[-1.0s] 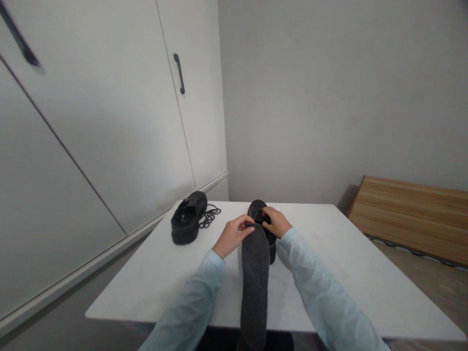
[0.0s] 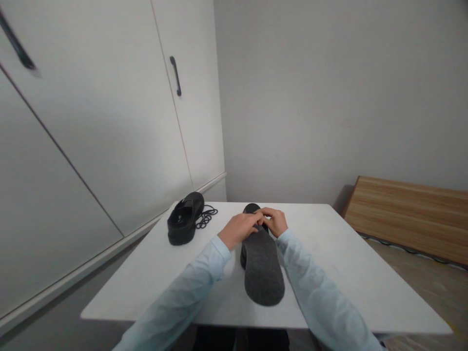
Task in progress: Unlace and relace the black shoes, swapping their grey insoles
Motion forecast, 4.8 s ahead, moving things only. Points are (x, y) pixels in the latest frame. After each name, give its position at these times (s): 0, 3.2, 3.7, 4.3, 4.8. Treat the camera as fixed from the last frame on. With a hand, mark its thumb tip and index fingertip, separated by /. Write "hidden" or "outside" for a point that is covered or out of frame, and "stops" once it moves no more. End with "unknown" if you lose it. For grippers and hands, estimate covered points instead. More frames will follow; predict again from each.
black leather shoe: (249, 232) (257, 247) (257, 245) (255, 247) (256, 233)

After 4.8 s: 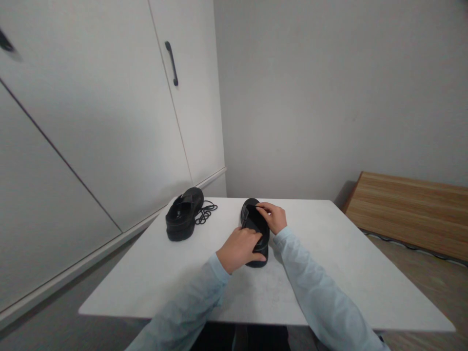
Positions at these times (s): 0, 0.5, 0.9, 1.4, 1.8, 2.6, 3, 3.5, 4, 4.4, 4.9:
black shoelace: (204, 213) (204, 213) (204, 213) hidden hidden (213, 220) (227, 230) (229, 230) (212, 223) stops
left hand: (264, 261)/(259, 244) (264, 261)/(253, 249) (265, 260)/(254, 250) (230, 194)/(232, 195) (222, 202)/(216, 194) (240, 219)/(240, 218) (234, 212)/(232, 212) (231, 219)/(226, 217) (236, 208)/(235, 209) (239, 210)/(239, 210) (240, 210)/(241, 212)
right hand: (257, 207)/(254, 207) (257, 208)/(254, 208) (260, 217)/(254, 217) (260, 219)/(256, 220) (259, 220)/(255, 221) (259, 220)/(255, 221) (259, 220)/(255, 221) (259, 222)/(254, 221) (254, 218)/(248, 209) (253, 216)/(246, 210) (253, 214)/(246, 210)

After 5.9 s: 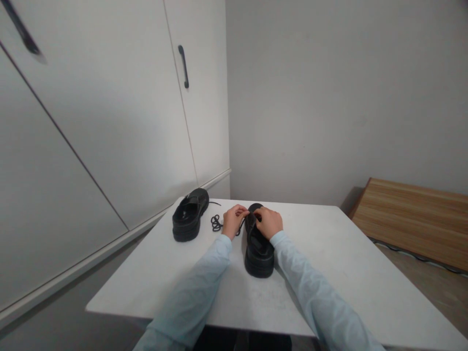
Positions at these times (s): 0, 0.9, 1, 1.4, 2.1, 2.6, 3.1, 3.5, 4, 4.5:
left hand: (249, 211)/(247, 212) (251, 210)/(255, 209) (253, 210)/(257, 210) (254, 211)/(257, 214) (261, 208)/(263, 209) (265, 217)/(268, 217) (266, 217)/(267, 217) (266, 217)/(268, 217) (267, 215)/(268, 215) (255, 206)/(258, 206)
right hand: (254, 217)/(253, 216) (257, 214)/(255, 214) (258, 213)/(256, 214) (261, 209)/(259, 211) (267, 214)/(268, 213) (272, 215)/(272, 214) stops

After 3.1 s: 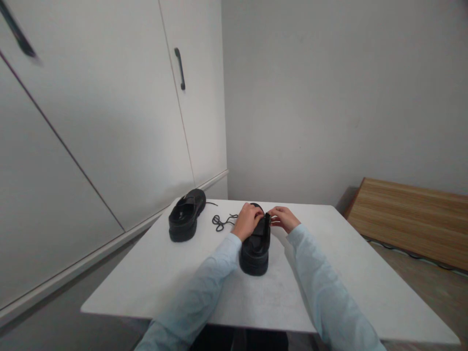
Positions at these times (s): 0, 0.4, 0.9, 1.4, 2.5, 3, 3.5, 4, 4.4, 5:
black shoelace: (221, 222) (222, 222) (222, 222) (222, 223) (234, 217) (240, 215) (256, 211) (258, 211) (259, 211) (255, 210)
left hand: (263, 216)/(264, 217) (263, 216)/(265, 216) (263, 214)/(265, 214) (252, 205)/(255, 206) (230, 199)/(232, 198) (245, 200)/(243, 195) (258, 210)/(255, 205) (259, 212)/(259, 209) (260, 214)/(260, 213) (258, 211)/(256, 210)
right hand: (269, 215)/(270, 214) (265, 211)/(269, 214) (265, 213)/(270, 218) (268, 212)/(272, 216) (280, 202)/(284, 207) (272, 200)/(273, 203) (264, 205)/(264, 210) (263, 206)/(264, 210) (262, 206)/(263, 210) (256, 229)/(256, 205)

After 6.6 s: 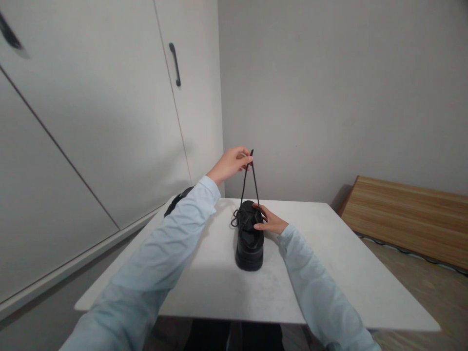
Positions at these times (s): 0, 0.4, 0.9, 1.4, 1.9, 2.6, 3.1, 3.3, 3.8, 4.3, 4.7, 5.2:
black shoelace: (244, 189) (244, 182) (247, 176) (248, 166) (246, 157) (246, 165) (254, 170) (253, 171) (256, 159) (260, 159) (241, 179) (229, 208)
left hand: (253, 159)/(250, 160) (255, 145)/(252, 146) (258, 132)/(256, 131) (260, 117)/(259, 118) (256, 105)/(254, 107) (254, 119)/(253, 119) (250, 123)/(250, 123) (249, 127)/(248, 129) (253, 111)/(251, 112) (258, 107)/(258, 113) (226, 132)/(223, 131) (234, 184)/(234, 185)
right hand: (255, 227)/(251, 205) (255, 227)/(251, 205) (255, 228)/(252, 205) (254, 229)/(251, 205) (253, 228)/(251, 205) (260, 207)/(266, 211) (265, 203)/(270, 209) (266, 203)/(271, 209) (254, 224)/(256, 204) (253, 223)/(256, 203) (253, 222)/(257, 200) (251, 217)/(249, 212)

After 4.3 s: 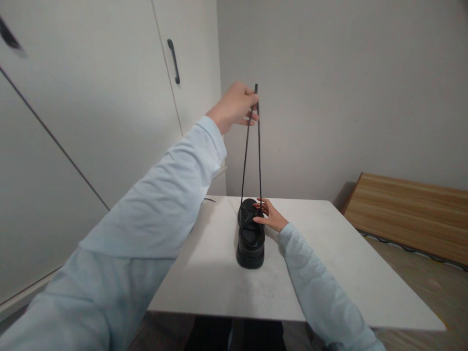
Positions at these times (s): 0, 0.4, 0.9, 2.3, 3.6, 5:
black shoelace: (260, 154) (241, 175) (229, 204) (234, 222) (231, 212) (273, 202)
left hand: (257, 100)/(257, 105) (225, 127)/(222, 126) (234, 181)/(234, 182) (240, 210)/(241, 210) (229, 206)/(229, 205) (250, 217)/(246, 203)
right hand: (254, 220)/(257, 200) (254, 219)/(257, 197) (251, 214)/(250, 209) (251, 214)/(246, 210) (256, 205)/(254, 207) (309, 183)/(310, 188)

